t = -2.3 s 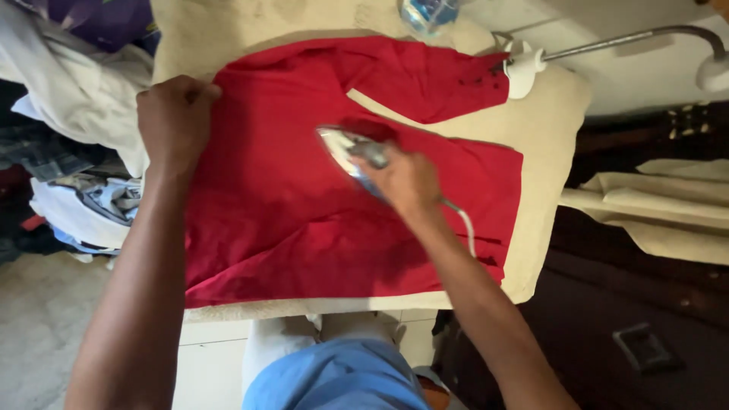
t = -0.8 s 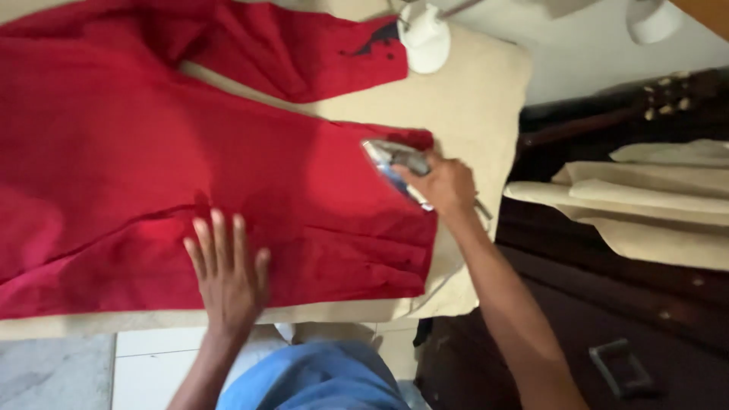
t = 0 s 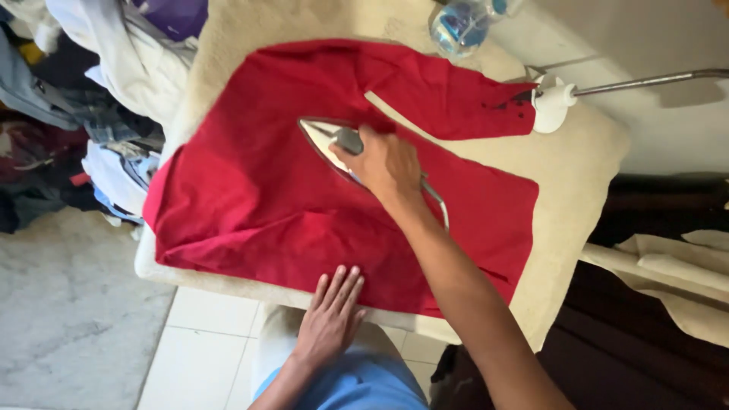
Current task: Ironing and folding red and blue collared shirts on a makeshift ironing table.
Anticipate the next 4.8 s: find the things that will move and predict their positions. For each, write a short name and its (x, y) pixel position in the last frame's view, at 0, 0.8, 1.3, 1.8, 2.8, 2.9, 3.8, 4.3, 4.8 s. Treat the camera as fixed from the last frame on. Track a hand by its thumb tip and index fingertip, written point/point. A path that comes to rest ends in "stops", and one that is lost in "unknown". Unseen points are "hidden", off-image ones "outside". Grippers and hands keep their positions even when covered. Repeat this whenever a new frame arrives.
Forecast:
red collared shirt: (325, 194) (325, 194) (325, 194) (325, 194) (325, 194) (325, 194) (319, 188) (342, 186) (342, 183)
clothes iron: (342, 150) (323, 170) (316, 157) (361, 163) (518, 215) (538, 214) (629, 237) (616, 230) (616, 230)
left hand: (363, 311)/(358, 277) (324, 293)/(320, 259) (322, 294)/(319, 260) (322, 293)/(320, 259) (408, 193)/(410, 154) (404, 189)/(407, 149) (263, 52)/(260, 31) (298, 56)/(279, 34) (299, 48)/(281, 54)
right hand: (332, 145)/(366, 145) (311, 178)/(346, 167) (304, 163)/(342, 155) (352, 161)/(381, 153) (522, 210)/(541, 221) (547, 209)/(561, 220) (649, 266)/(637, 248) (529, 206)/(528, 189) (500, 200)/(503, 196)

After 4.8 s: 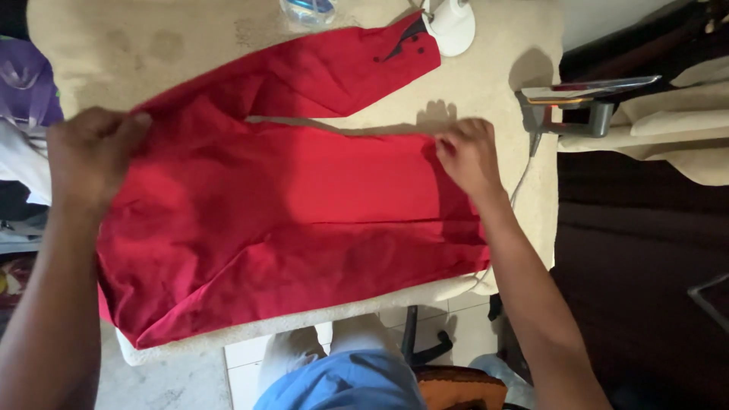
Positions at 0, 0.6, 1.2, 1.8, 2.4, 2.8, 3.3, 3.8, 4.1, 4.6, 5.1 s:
red collared shirt: (285, 205) (298, 249) (299, 262) (321, 241) (330, 256) (320, 253) (325, 250) (325, 250) (326, 261) (309, 255) (274, 304)
left hand: (142, 120)/(134, 133) (201, 278)/(191, 268) (174, 295)/(172, 289) (154, 238)/(143, 233) (148, 227)/(148, 235) (143, 212)/(141, 234) (142, 213)/(141, 216) (200, 264)/(203, 273) (200, 293)/(205, 300) (260, 313)/(260, 318) (299, 356)/(297, 344)
right hand: (440, 144)/(439, 139) (426, 135)/(430, 125) (500, 221)/(492, 218) (489, 243)/(489, 233) (502, 218)/(503, 216) (500, 184)/(506, 182) (492, 172)/(497, 174) (464, 224)/(462, 218) (470, 243)/(469, 235) (403, 319)/(409, 309) outside

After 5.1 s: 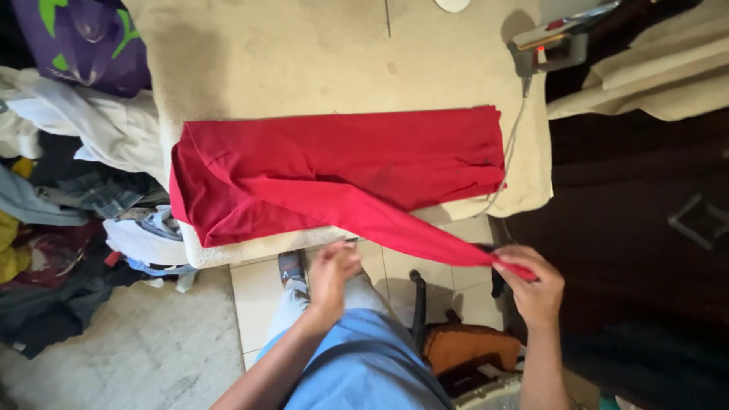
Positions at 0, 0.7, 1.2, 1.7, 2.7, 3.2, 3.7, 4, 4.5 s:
red collared shirt: (336, 171) (332, 169) (332, 164) (357, 150) (368, 141) (368, 141) (362, 125) (356, 114) (356, 114)
left hand: (346, 250)/(342, 243) (381, 268)/(372, 263) (356, 244)/(347, 194) (284, 193)/(288, 181) (344, 158)/(351, 145) (282, 116)/(282, 100) (234, 95)/(235, 90) (325, 166)/(335, 136) (386, 158)/(379, 128)
right hand: (497, 267)/(503, 256) (450, 347)/(463, 285) (521, 240)/(529, 234) (543, 191)/(552, 173) (470, 123)/(468, 112) (431, 118)/(449, 89) (420, 121)/(436, 101) (347, 156)/(354, 134) (543, 102)/(568, 92)

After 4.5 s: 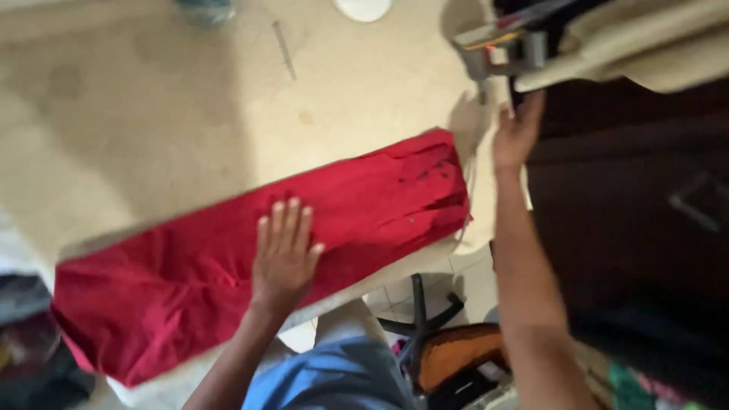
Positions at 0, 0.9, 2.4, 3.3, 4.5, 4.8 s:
red collared shirt: (251, 251) (251, 251) (212, 271) (240, 258) (329, 190) (323, 201)
clothes iron: (507, 46) (450, 204) (241, 251) (305, 240) (528, 84) (537, 89)
left hand: (320, 244)/(304, 209) (156, 273)/(128, 260) (123, 288)/(131, 292) (128, 287)/(134, 292) (237, 181)/(239, 171) (199, 191)/(192, 184)
right hand: (509, 106)/(538, 90) (461, 194)/(483, 182) (241, 247)/(269, 238) (308, 228)/(330, 227) (589, 92)/(574, 85) (582, 101)/(560, 94)

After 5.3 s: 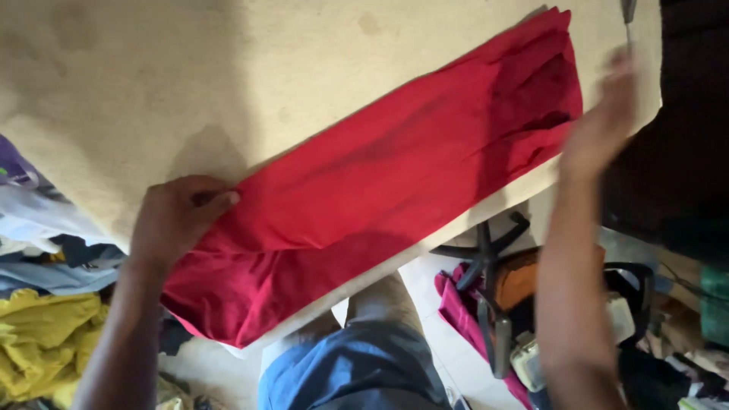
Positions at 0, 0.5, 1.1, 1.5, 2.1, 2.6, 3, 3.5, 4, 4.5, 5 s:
red collared shirt: (364, 182) (353, 190) (346, 204) (350, 192) (340, 193) (382, 220) (482, 148) (489, 144) (498, 138) (496, 148) (511, 136)
left hand: (232, 199)/(223, 191) (221, 202)/(215, 199) (192, 241)/(185, 228) (182, 255)/(173, 238) (147, 246)/(155, 238) (221, 230)/(235, 191) (469, 63)/(454, 46) (383, 144)/(376, 124) (391, 133)/(382, 119) (383, 132)/(375, 127) (463, 149)/(475, 106)
right hand: (605, 93)/(613, 65) (266, 271)/(276, 218) (283, 347)/(271, 315) (263, 347)/(249, 316) (267, 327)/(254, 307) (359, 325)/(349, 304) (555, 184)/(551, 169) (559, 168)/(546, 168) (595, 143)/(610, 131) (532, 47)/(544, 43) (519, 144)/(550, 111)

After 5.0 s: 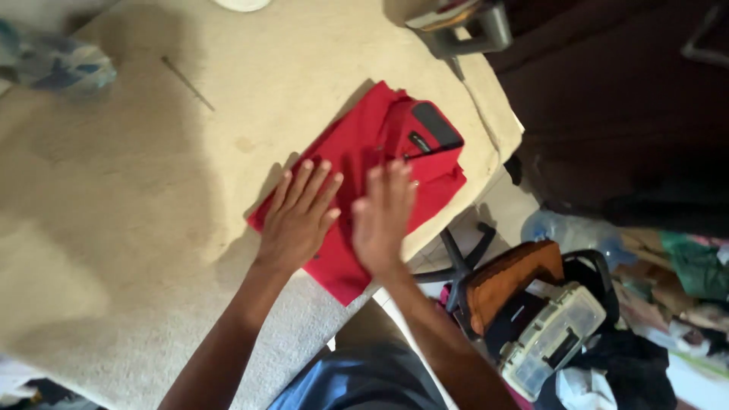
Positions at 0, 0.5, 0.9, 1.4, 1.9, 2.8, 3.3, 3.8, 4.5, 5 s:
red collared shirt: (359, 188) (377, 194) (349, 199) (345, 194) outside outside outside outside stops
left hand: (328, 205)/(326, 171) (352, 155)/(332, 136) (351, 145)/(334, 120) (341, 147)/(331, 128) outside outside outside outside outside outside
right hand: (367, 193)/(382, 163) (444, 222)/(443, 215) (414, 207)/(415, 211) (405, 174)/(394, 174) (281, 398)/(234, 360) outside outside outside outside outside

